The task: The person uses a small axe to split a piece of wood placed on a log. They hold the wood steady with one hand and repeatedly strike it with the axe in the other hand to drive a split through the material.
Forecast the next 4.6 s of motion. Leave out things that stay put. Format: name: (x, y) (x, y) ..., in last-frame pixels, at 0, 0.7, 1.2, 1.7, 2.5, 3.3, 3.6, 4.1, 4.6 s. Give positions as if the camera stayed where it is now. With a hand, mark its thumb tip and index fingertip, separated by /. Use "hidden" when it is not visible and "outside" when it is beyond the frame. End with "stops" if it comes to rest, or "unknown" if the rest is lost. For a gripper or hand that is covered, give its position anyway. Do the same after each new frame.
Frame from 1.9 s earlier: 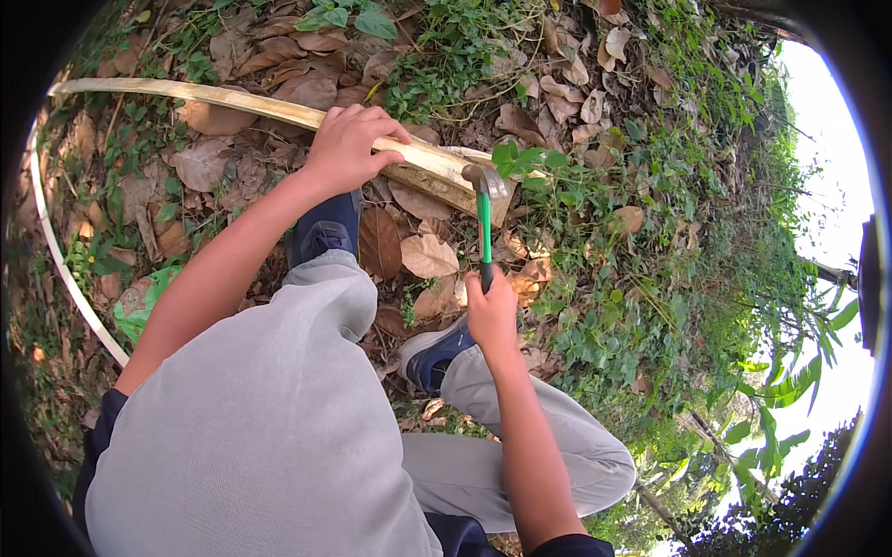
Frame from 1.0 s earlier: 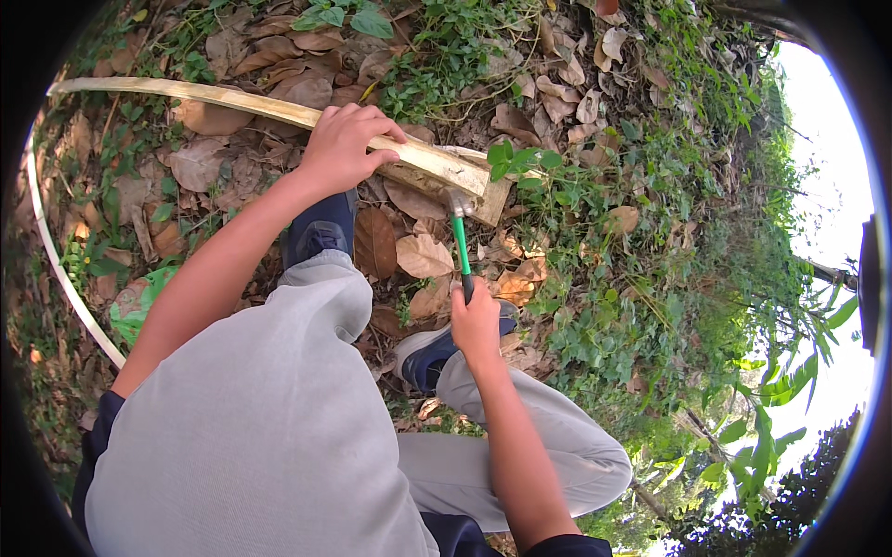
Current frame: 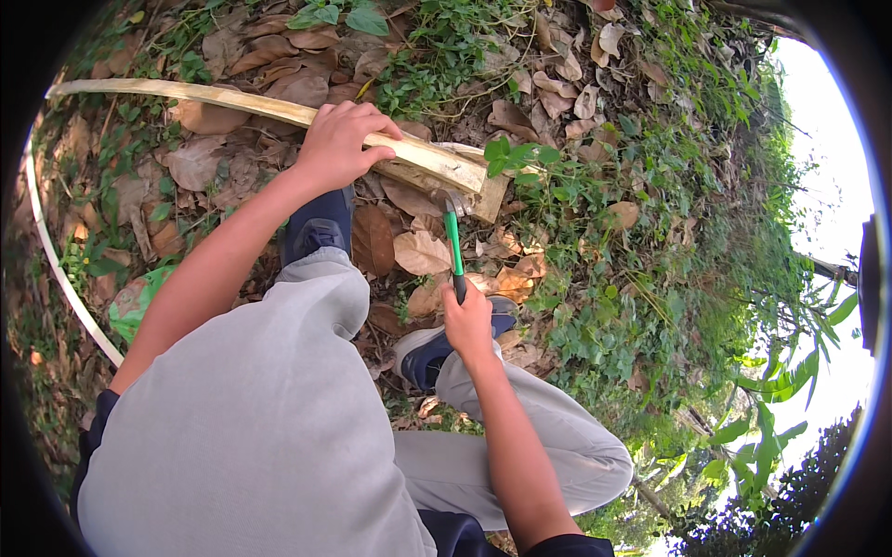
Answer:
green-handled claw hammer: (453, 230) (449, 236) (595, 197) (429, 219) (440, 219) (466, 218) (511, 169) (458, 208) (603, 171)
right hand: (446, 284)/(453, 291) (450, 283)/(458, 290) (504, 253)/(500, 270) (429, 284)/(440, 293) (437, 276)/(445, 290) (450, 274)/(457, 284) (482, 245)/(488, 265) (449, 274)/(456, 282) (522, 230)/(519, 248)

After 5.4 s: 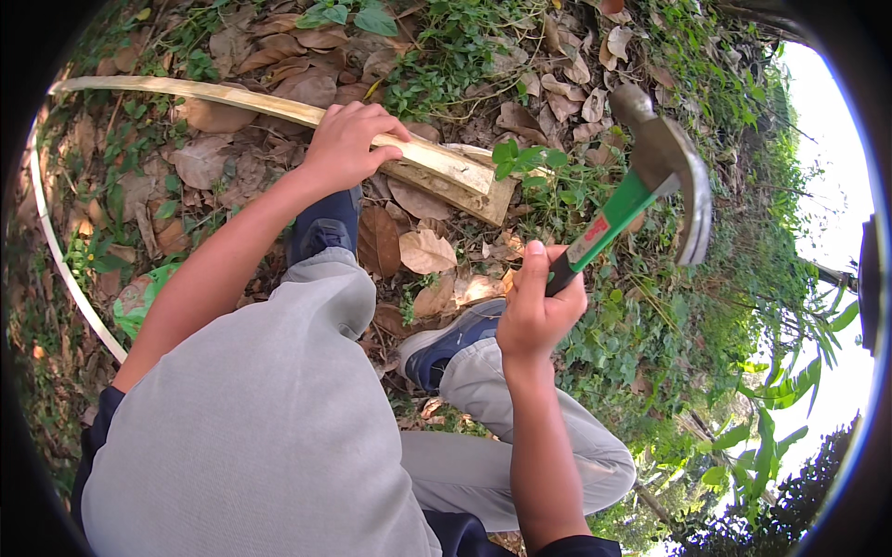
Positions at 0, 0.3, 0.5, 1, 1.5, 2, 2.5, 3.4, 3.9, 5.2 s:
green-handled claw hammer: (624, 203) (474, 221) (461, 203) (512, 192) (523, 161) (479, 216) (649, 188) (635, 202) (449, 222) (477, 204)
right hand: (536, 244)/(523, 259) (458, 282)/(462, 291) (453, 276)/(458, 287) (486, 254)/(492, 268) (509, 249)/(513, 267) (463, 269)/(467, 286) (539, 234)/(549, 268) (527, 263)/(534, 279) (449, 304)/(456, 310) (475, 277)/(478, 278)

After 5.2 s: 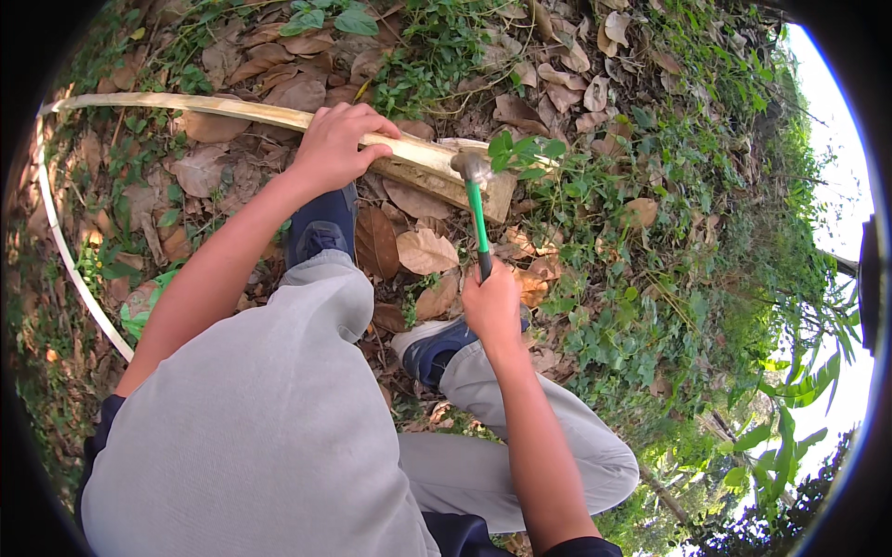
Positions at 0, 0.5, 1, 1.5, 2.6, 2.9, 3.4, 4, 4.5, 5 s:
green-handled claw hammer: (475, 201) (549, 153) (441, 229) (540, 185) (472, 239) (489, 198) (497, 223) (521, 178) (471, 205) (483, 205)
right hand: (476, 276)/(479, 277) (511, 259)/(521, 268) (448, 303)/(454, 305) (493, 251)/(500, 261) (455, 311)/(462, 317) (473, 285)/(483, 295) (482, 276)/(485, 288) (498, 246)/(504, 261) (476, 281)/(484, 294) (475, 267)/(483, 282)

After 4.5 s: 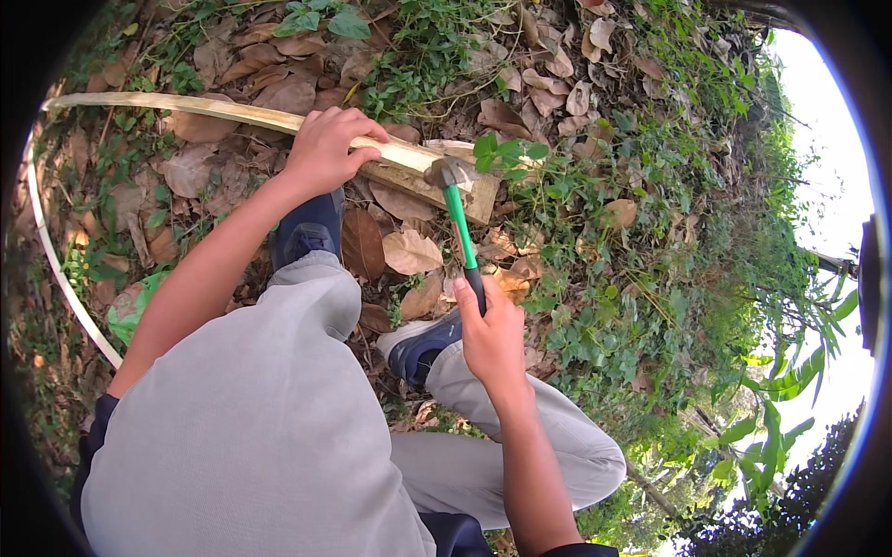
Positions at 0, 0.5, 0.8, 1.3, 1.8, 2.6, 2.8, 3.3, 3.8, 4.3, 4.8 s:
green-handled claw hammer: (454, 207) (465, 208) (462, 196) (470, 206) (539, 148) (477, 163) (542, 145) (472, 167) (470, 201) (572, 118) (481, 195)
right hand: (459, 281)/(467, 294) (458, 268)/(466, 282) (465, 262)/(472, 284) (459, 259)/(463, 271) (521, 234)/(520, 255) (485, 247)/(492, 274) (506, 228)/(502, 245) (477, 232)/(483, 265) (473, 252)/(464, 284) (561, 213)/(529, 246) (491, 248)/(485, 273)

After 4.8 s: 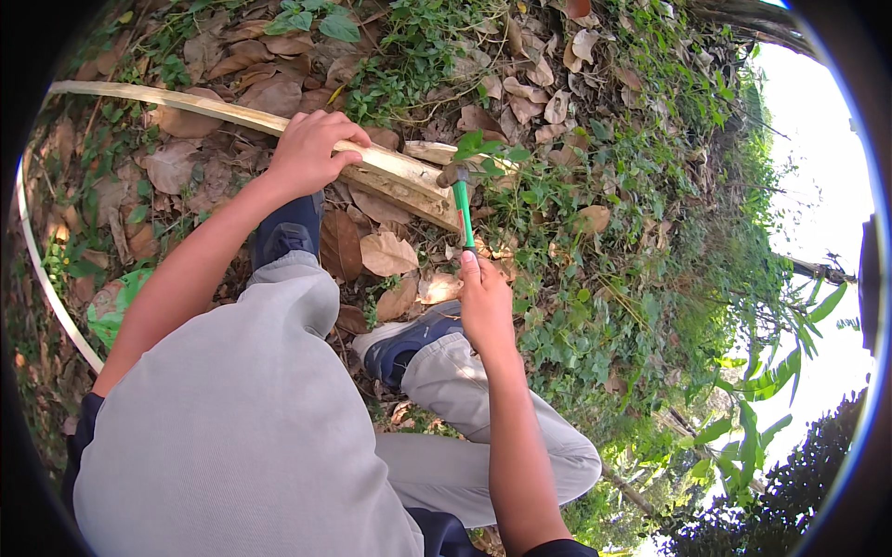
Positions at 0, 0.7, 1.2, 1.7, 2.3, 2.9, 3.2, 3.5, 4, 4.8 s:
green-handled claw hammer: (461, 199) (455, 213) (599, 131) (431, 194) (440, 213) (618, 135) (455, 208) (469, 187) (452, 207) (447, 236)
right hand: (470, 251)/(462, 276) (456, 263)/(448, 290) (555, 223)/(523, 242) (448, 253)/(445, 283) (447, 268)/(444, 289) (571, 223)/(529, 245) (457, 256)/(450, 281) (488, 248)/(484, 281) (455, 261)/(453, 276) (452, 287)/(449, 305)

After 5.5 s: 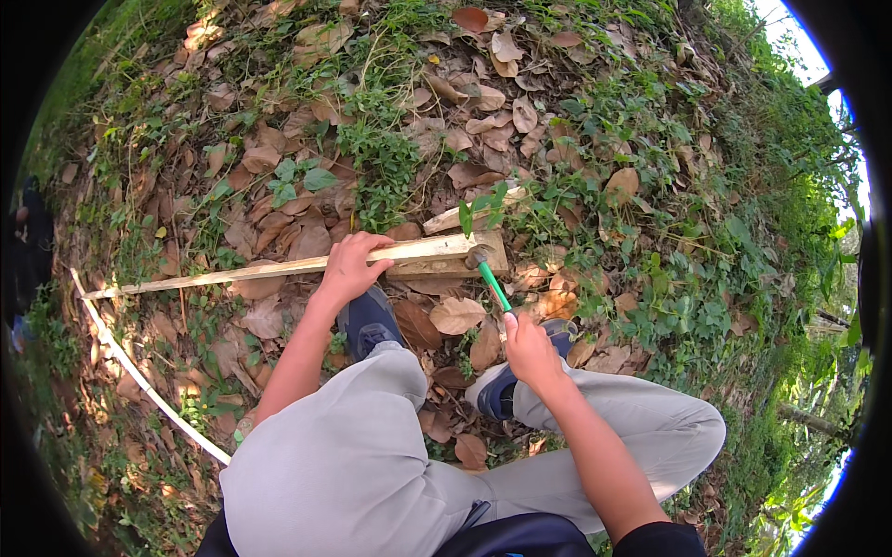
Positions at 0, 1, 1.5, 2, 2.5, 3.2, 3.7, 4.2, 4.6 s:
green-handled claw hammer: (488, 276) (521, 283) (499, 269) (466, 241) (483, 206) (468, 199) (446, 235) (464, 232) (489, 218)
left hand: (391, 263)/(390, 244) (379, 262)/(386, 234) (377, 252)/(381, 230) (384, 253)/(386, 228) stops
right hand: (508, 315)/(518, 331) (548, 325)/(559, 342) (529, 316)/(541, 336) (488, 291)/(501, 299) (497, 275)/(504, 291) (485, 269)/(491, 286) (473, 282)/(486, 302) (491, 275)/(509, 289) (499, 277)/(506, 289)

